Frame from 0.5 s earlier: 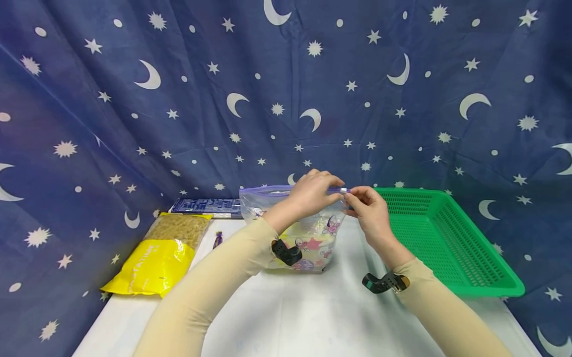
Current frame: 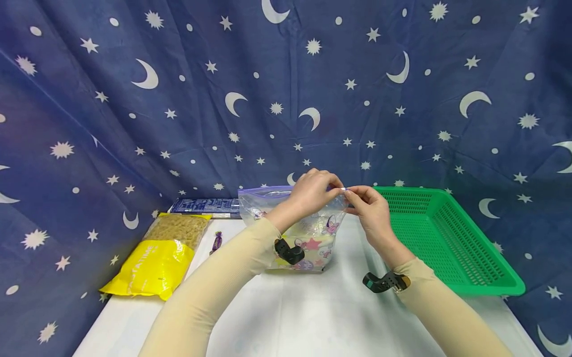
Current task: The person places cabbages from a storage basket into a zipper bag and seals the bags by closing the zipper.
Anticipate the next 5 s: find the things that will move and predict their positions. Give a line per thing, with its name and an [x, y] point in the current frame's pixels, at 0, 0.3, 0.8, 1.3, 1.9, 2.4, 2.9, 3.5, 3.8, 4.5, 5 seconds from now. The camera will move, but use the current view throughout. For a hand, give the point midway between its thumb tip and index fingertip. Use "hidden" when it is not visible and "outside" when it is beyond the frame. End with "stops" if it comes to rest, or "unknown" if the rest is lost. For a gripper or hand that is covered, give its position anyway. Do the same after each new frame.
left hand: [343, 191] [344, 192] [341, 193] [331, 191] [332, 193] [325, 193] [318, 193] [304, 193] [296, 193] [279, 191] [270, 192]

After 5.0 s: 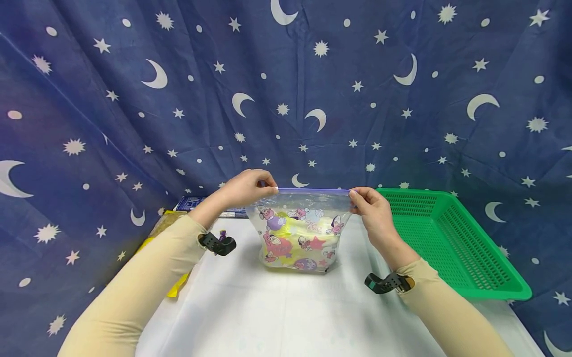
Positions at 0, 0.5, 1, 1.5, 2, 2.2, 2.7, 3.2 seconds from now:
patterned zipper bag with cabbage: [299, 231] [299, 231] [299, 231] [300, 230] [302, 234] [302, 233] [303, 218] [300, 198]
left hand: [275, 192] [263, 192] [253, 192] [251, 191] [253, 201] [254, 199] [257, 182] [255, 174]
right hand: [349, 193] [350, 193] [350, 193] [350, 193] [350, 202] [350, 205] [347, 187] [344, 181]

